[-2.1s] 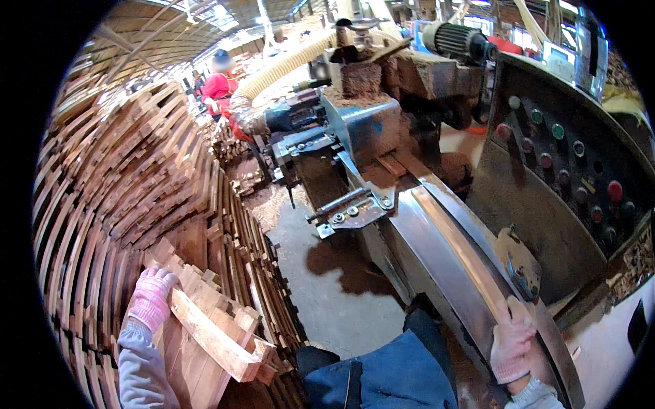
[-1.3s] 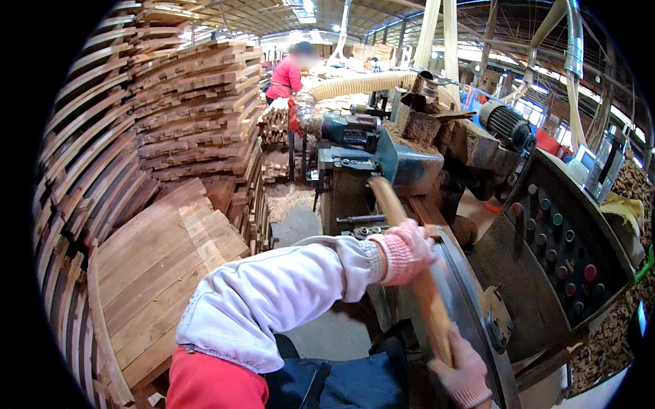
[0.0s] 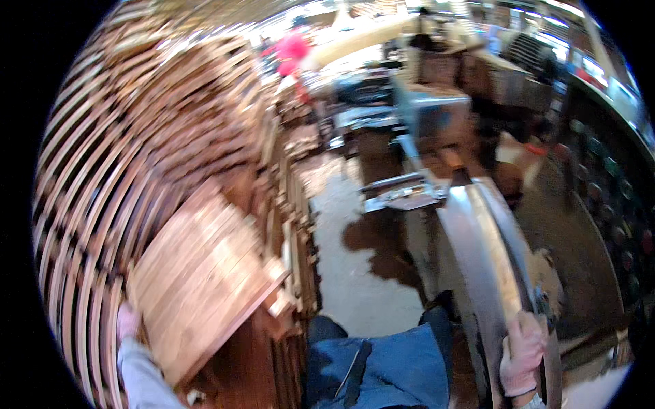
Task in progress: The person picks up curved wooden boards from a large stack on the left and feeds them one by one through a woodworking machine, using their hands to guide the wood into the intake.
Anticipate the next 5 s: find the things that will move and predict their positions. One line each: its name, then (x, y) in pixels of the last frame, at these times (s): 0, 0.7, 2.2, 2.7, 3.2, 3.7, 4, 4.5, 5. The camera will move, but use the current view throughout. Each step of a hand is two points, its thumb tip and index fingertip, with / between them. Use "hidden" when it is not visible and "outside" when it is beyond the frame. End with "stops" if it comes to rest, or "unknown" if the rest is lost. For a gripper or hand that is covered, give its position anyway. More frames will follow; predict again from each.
curved wooden board: (494, 251) (410, 221) hidden hidden hidden hidden hidden hidden hidden
curved wooden board: (134, 322) (161, 323) (135, 306) (283, 260) (489, 243) (480, 212) (480, 212) hidden hidden
curved wooden board: (227, 325) (227, 325) (227, 325) (249, 317) (240, 312) (324, 232) (493, 289) (485, 138) (506, 279)
curved wooden board: (213, 311) (213, 311) (213, 311) (213, 311) (213, 311) (213, 308) (213, 306) (213, 303) (219, 298)
left hand: (137, 313)/(128, 306) (158, 293)/(149, 296) (192, 297)/(182, 270) (246, 360)/(221, 316) (211, 342)/(207, 312) (355, 267)/(385, 248) (420, 259)/(460, 232) (218, 332)/(197, 292) (204, 330)/(190, 293)
right hand: (508, 338)/(513, 316) (283, 290)/(268, 251) (177, 305)/(183, 284) (410, 358)/(419, 320) (513, 333)/(514, 315) (443, 318)/(454, 264) (496, 389)/(528, 356) (500, 233)/(521, 209) (507, 377)/(530, 351)

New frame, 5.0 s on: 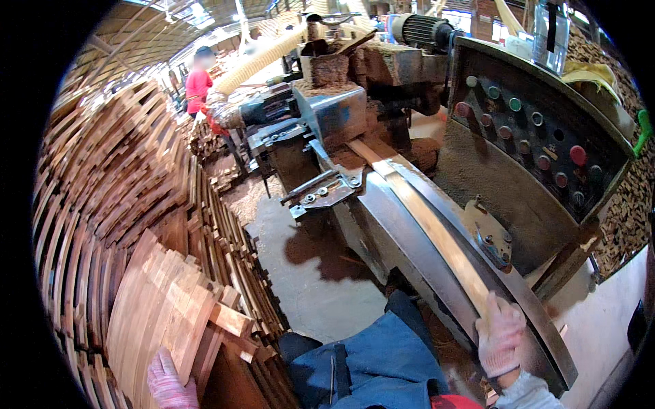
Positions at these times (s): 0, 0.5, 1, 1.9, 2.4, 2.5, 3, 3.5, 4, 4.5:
curved wooden board: (441, 239) (389, 178) (354, 165) hidden hidden hidden hidden hidden hidden hidden
curved wooden board: (187, 346) (174, 344) (345, 220) (370, 136) (420, 208) (406, 189) (371, 167) hidden hidden hidden
curved wooden board: (172, 329) (172, 329) (172, 329) (173, 326) (171, 333) (172, 344) (257, 237) (439, 214) (377, 139) (411, 202)
curved wooden board: hidden hidden (158, 327) (158, 327) (158, 327) (158, 327) (158, 327) (161, 320) (163, 315) (181, 323)
left hand: (186, 382)/(159, 349) (167, 365)/(153, 329) (367, 236)/(383, 216) (180, 371)/(153, 336) (169, 371)/(149, 337) (167, 372)/(149, 336) (315, 256)/(325, 237) (224, 270)/(218, 230) (164, 362)/(138, 326) (169, 358)/(149, 327)
right hand: (484, 325)/(494, 294) (421, 215)/(417, 198) (429, 316)/(436, 259) (410, 210)/(419, 181) (470, 276)/(461, 257) (451, 244)/(439, 228) (373, 307)/(356, 248) (478, 310)/(493, 272) (405, 214)/(416, 183) (467, 268)/(460, 248)

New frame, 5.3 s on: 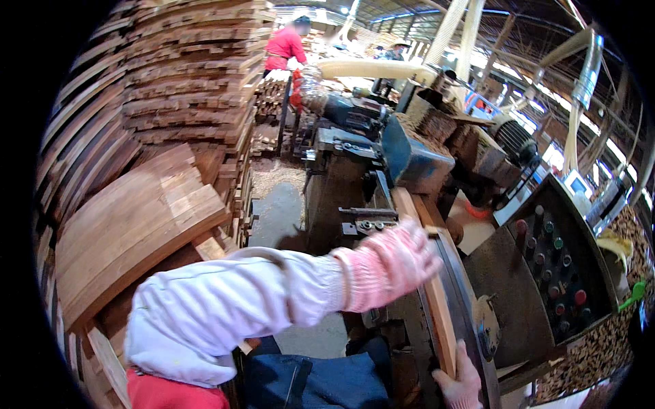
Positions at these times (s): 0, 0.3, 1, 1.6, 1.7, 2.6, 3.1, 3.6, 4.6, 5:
curved wooden board: (432, 284) (466, 303) (444, 286) (434, 234) (441, 236) hidden hidden hidden hidden hidden
curved wooden board: (143, 260) (143, 260) (151, 246) (204, 250) (257, 241) (471, 239) (446, 272) (446, 249) hidden hidden
curved wooden board: (135, 243) (135, 243) (135, 243) (135, 243) (135, 243) (139, 224) (140, 227) (151, 237) (479, 250) (453, 208)
left hand: (409, 266)/(429, 256) (255, 230)/(279, 191) (131, 272)/(130, 228) (204, 253)/(225, 223) (281, 254)/(295, 237) (143, 250)/(137, 202) (126, 264)/(119, 216) (126, 254)/(131, 213) (177, 228)/(180, 188) (128, 255)/(124, 208)
right hand: (439, 374)/(459, 344) (459, 382)/(481, 358) (451, 365)/(467, 341) (436, 275)/(439, 263) (424, 275)/(429, 259) (457, 320)/(479, 297) (449, 351)/(465, 328) (446, 301)/(444, 285) (464, 328)/(483, 307) (442, 275)/(460, 254)

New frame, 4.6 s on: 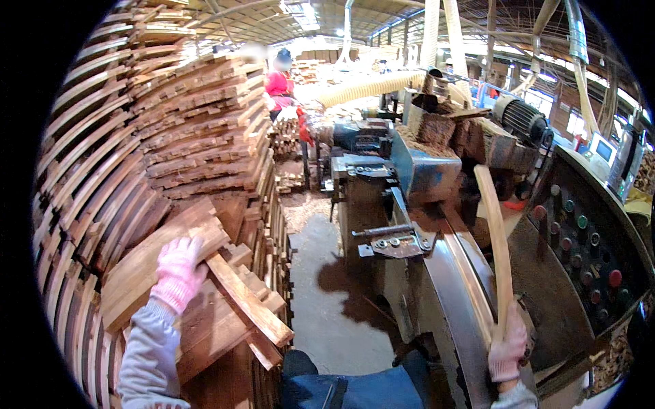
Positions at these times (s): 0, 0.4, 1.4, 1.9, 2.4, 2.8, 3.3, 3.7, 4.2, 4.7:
curved wooden board: (498, 245) (464, 208) (448, 241) (448, 241) hidden hidden hidden hidden hidden hidden
curved wooden board: (164, 276) (166, 271) (312, 252) (490, 328) (470, 198) (474, 317) (455, 236) (444, 228) hidden hidden
curved wooden board: (154, 267) (154, 267) (154, 267) (154, 267) (166, 264) (164, 261) (212, 254) (406, 250) (508, 243) (465, 267)
left hand: (208, 269)/(204, 236) (170, 295)/(162, 257) (344, 273)/(353, 259) (291, 246)/(305, 218) (171, 280)/(165, 247) (166, 279)/(159, 245) (231, 262)/(239, 244) (418, 279)/(437, 266) (195, 250)/(191, 219) (166, 276)/(157, 240)
right hand: (497, 331)/(515, 305) (468, 279)/(483, 254) (411, 321)/(418, 275) (493, 400)/(512, 374) (471, 270)/(489, 243) (487, 394)/(496, 370) (465, 288)/(467, 274) (447, 353)/(461, 319) (495, 336)/(518, 314) (482, 355)/(500, 329)

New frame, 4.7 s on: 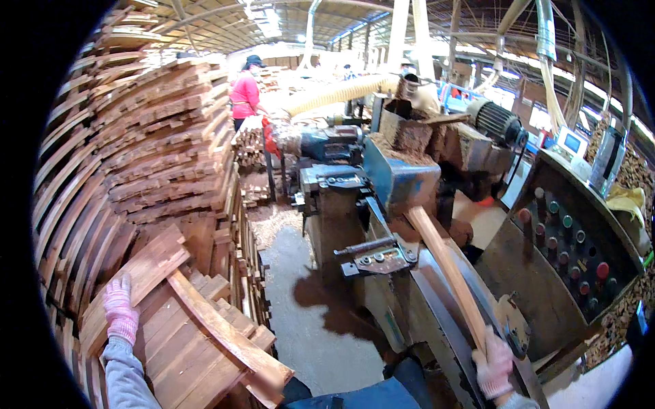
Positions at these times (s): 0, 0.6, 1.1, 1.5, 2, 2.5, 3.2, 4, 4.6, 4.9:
curved wooden board: (451, 276) (445, 253) (433, 237) hidden hidden hidden hidden hidden hidden hidden
curved wooden board: (133, 291) (160, 301) (426, 292) (491, 280) (438, 220) (445, 274) hidden hidden hidden hidden
curved wooden board: (129, 280) (129, 280) (129, 280) (130, 284) (131, 282) (124, 292) (425, 302) (438, 222) (458, 277) (440, 243)
curved wooden board: (125, 271) (125, 271) (125, 271) (125, 271) (125, 271) (125, 271) (125, 271) (131, 276) (147, 256) (252, 271)
left hand: (137, 314)/(122, 275) (144, 303)/(150, 274) (370, 277)/(398, 250) (147, 278)/(135, 240) (125, 302)/(119, 263) (104, 294)/(104, 276) (363, 262)/(373, 244) (129, 284)/(125, 257) (137, 276)/(136, 236) (246, 272)/(264, 253)
right hand: (478, 357)/(492, 330) (461, 303)/(458, 290) (460, 379)/(478, 343) (499, 361)/(515, 339) (474, 300)/(480, 277) (482, 326)/(479, 309) (466, 373)/(483, 335) (460, 298)/(474, 272) (483, 340)/(481, 325) (443, 284)/(441, 271)

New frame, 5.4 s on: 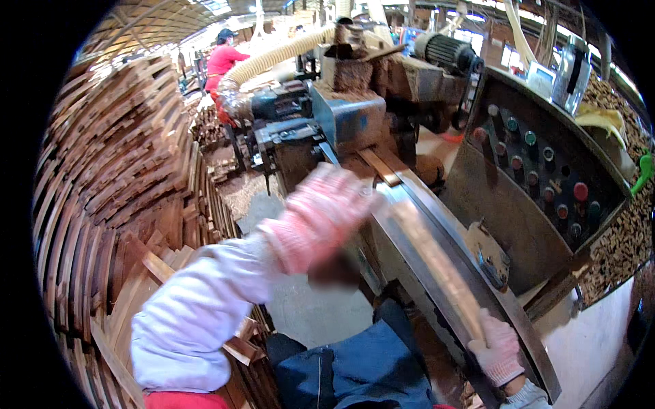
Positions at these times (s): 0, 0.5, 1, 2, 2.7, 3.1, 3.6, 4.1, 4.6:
curved wooden board: (436, 263) (407, 121) (434, 246) (377, 169) hidden hidden hidden hidden hidden
curved wooden board: (164, 274) (182, 293) (189, 309) (394, 227) (420, 129) (392, 146) (441, 248) (384, 173) hidden
curved wooden board: (115, 363) (115, 363) (115, 363) (115, 363) (135, 395) (116, 364) (104, 343) (135, 328) (216, 289)
left hand: (342, 213)/(363, 195) (140, 297)/(142, 267) (157, 286)/(163, 266) (392, 238)/(403, 220) (120, 357)/(94, 331) (119, 367)/(110, 359) (120, 365)/(112, 364) (123, 365)/(111, 359) (222, 291)/(194, 278)
right hand: (469, 343)/(482, 305) (424, 216)/(440, 186) (470, 318)/(471, 288) (446, 329)/(458, 291) (468, 193)/(475, 173) (418, 209)/(430, 173) (471, 318)/(467, 295) (388, 199)/(382, 186) (296, 359)/(286, 309)

